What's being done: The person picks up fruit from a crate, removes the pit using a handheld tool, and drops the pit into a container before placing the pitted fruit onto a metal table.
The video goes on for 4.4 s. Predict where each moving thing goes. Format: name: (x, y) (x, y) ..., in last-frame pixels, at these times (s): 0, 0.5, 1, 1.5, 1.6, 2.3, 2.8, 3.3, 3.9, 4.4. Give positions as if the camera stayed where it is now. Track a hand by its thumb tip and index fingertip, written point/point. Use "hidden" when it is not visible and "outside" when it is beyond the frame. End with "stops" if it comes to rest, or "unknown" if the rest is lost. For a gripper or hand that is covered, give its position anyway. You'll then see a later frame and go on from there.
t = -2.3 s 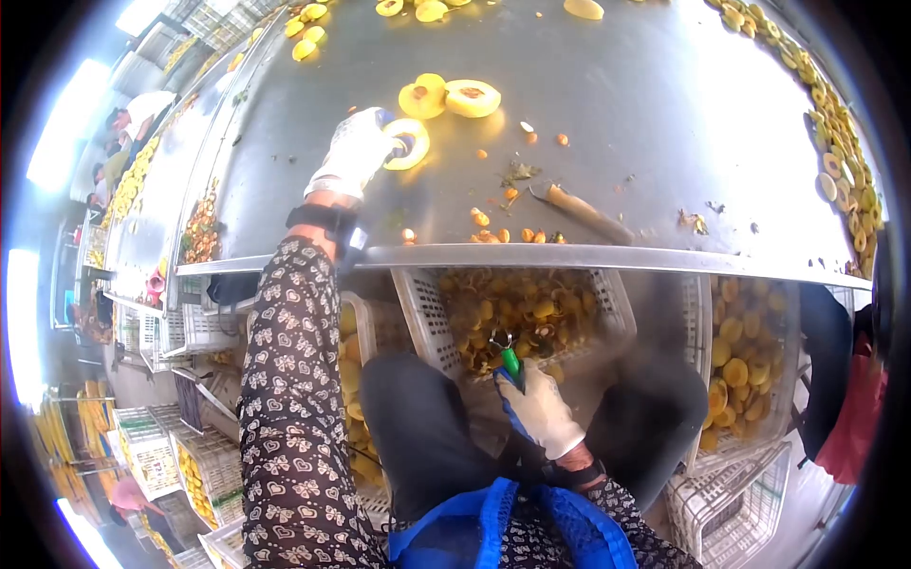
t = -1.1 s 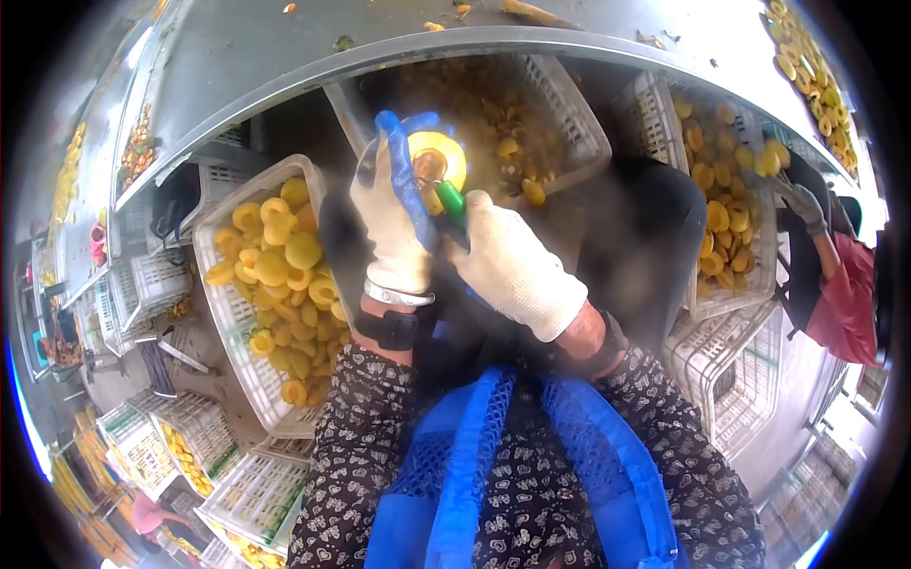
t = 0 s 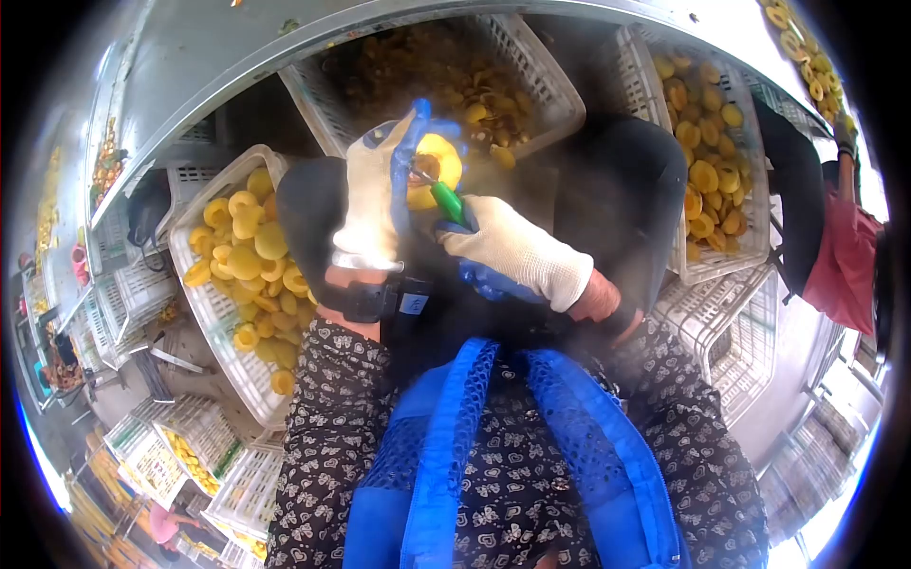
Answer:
green-handled pitting tool: (447, 199) (452, 206) (453, 220) (455, 209) (457, 204) (485, 174) (475, 155) (478, 161) (485, 143) (516, 123)
round yellow peach half: (433, 169) (440, 174) (444, 197) (451, 177) (453, 171) (402, 139) (217, 232) (228, 348) hidden hidden
left hand: (414, 109)/(440, 127) (441, 133)/(446, 128) (472, 137)/(468, 151) (462, 129)/(458, 130) (454, 120)/(453, 125) (348, 86)/(400, 85) (181, 230)/(197, 191) (214, 346)/(214, 342) outside outside
right hand: (439, 238)/(448, 239) (437, 231)/(436, 252) (467, 229)/(454, 262) (469, 218)/(454, 257) (469, 214)/(455, 248) (502, 188)/(485, 224) (464, 175)/(470, 183) (468, 181)/(478, 191) (475, 164)/(485, 170) (506, 135)/(511, 138)

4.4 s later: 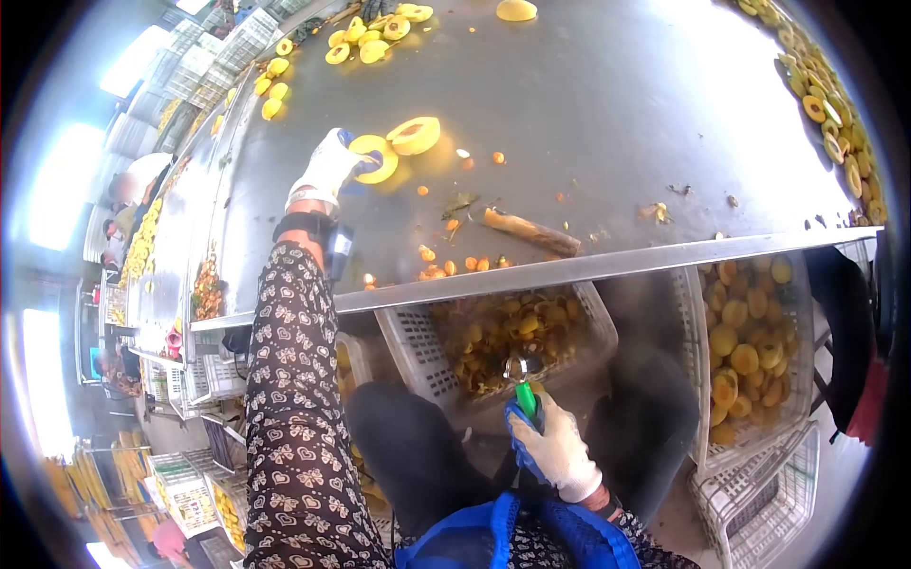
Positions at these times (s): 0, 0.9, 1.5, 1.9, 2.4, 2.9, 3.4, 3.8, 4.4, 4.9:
green-handled pitting tool: (525, 397) (534, 387) (513, 416) (469, 424) (464, 440) (453, 421) (473, 450) (464, 479) (463, 481) (460, 487)
lobed yellow peach half: (373, 158) (462, 236) (398, 386) (426, 428) (431, 411) (433, 415) (462, 431) (462, 446) (468, 453) (469, 456)
left hand: (377, 159)/(360, 143) (489, 247)/(450, 214) (337, 388)/(399, 352) (433, 439)/(423, 400) (390, 394)/(434, 376) (397, 403)/(432, 381) (451, 403)/(470, 394) (459, 422)/(484, 417) (470, 433)/(486, 419) (468, 441)/(475, 423)
right hand: (511, 415)/(523, 405) (513, 400)/(517, 407) (487, 432)/(497, 427) (445, 446)/(464, 430) (455, 457)/(479, 438) (450, 449)/(470, 437) (461, 472)/(478, 465) (465, 490)/(456, 505) (474, 490)/(464, 509) (473, 491)/(458, 515)

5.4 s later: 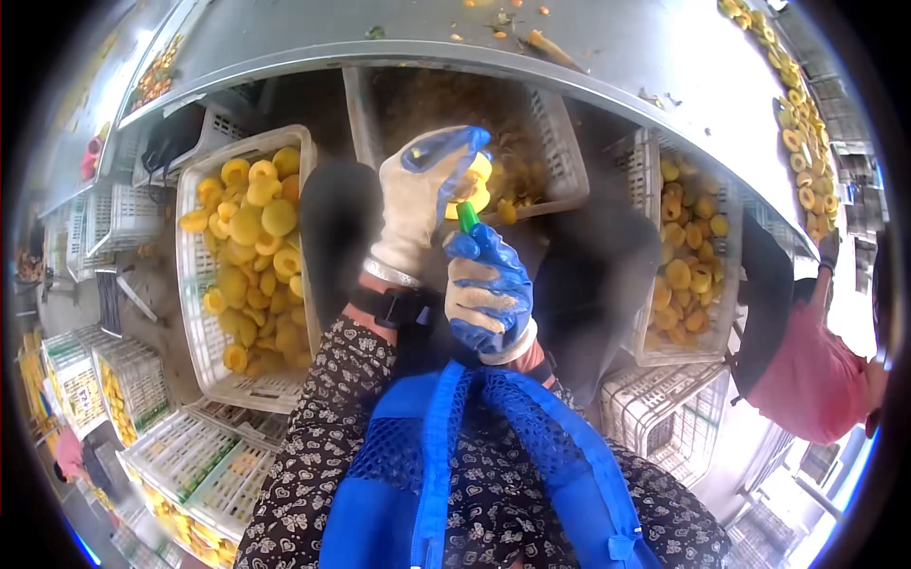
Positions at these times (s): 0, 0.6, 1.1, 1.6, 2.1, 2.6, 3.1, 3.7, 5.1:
green-handled pitting tool: (468, 216) (462, 185) (470, 201) (475, 203) (492, 194) (516, 179) (528, 171) (465, 169) (442, 229)
lobed yellow peach half: (471, 188) (403, 143) hidden hidden hidden hidden hidden hidden hidden
oval yellow peach half: outside outside outside outside outside outside (406, 63) (422, 197) (438, 189)
left hand: (469, 155)/(471, 140) (374, 116)/(380, 109) (218, 312)/(221, 306) (274, 324)/(256, 313) (273, 29)/(268, 19) outside (361, 25)/(413, 24) (422, 179)/(431, 135) (433, 149)/(447, 149)
right hand: (482, 231)/(474, 245) (480, 194)/(455, 216) (456, 210)/(463, 223) (458, 217)/(466, 223) (483, 208)/(495, 207) (505, 191)/(509, 185) (506, 188)/(507, 193) (459, 197)/(471, 185) (428, 259)/(438, 257)

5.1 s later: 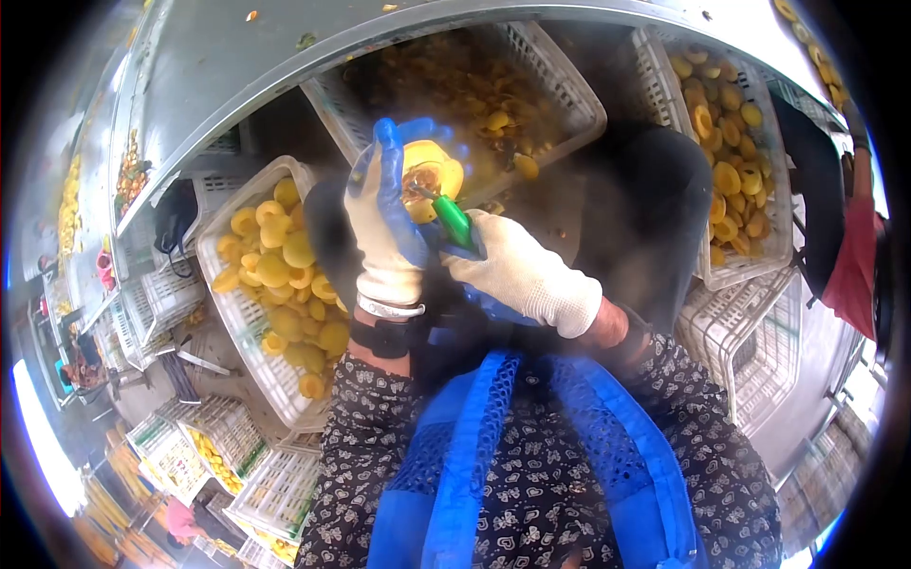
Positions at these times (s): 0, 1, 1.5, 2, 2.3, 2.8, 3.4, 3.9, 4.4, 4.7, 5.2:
green-handled pitting tool: (451, 219) (463, 224) (473, 225) (496, 140) (472, 173) (361, 237) (380, 243) (481, 178) (472, 192) (482, 193) (484, 197)
oval yellow peach half: (428, 179) (452, 182) (468, 190) (373, 136) (300, 190) (329, 195) (346, 178) (255, 349) hidden hidden hidden
left hand: (401, 141)/(424, 130) (454, 156)/(449, 139) (461, 133)/(479, 147) (299, 121)/(361, 86) (226, 190)/(283, 134) (257, 177)/(316, 138) (264, 153)/(343, 119) (251, 350)/(244, 328) (343, 357)/(350, 362) (349, 354)/(348, 360) (309, 372)/(302, 375)
right hand: (446, 258)/(458, 250) (451, 260)/(454, 277) (488, 241)/(477, 275) (478, 170)/(480, 178) (480, 196)/(487, 174) (357, 271)/(371, 277) (422, 246)/(401, 306) (471, 195)/(479, 210) (467, 207)/(472, 218) (477, 209)/(480, 220) (482, 214)/(484, 223)

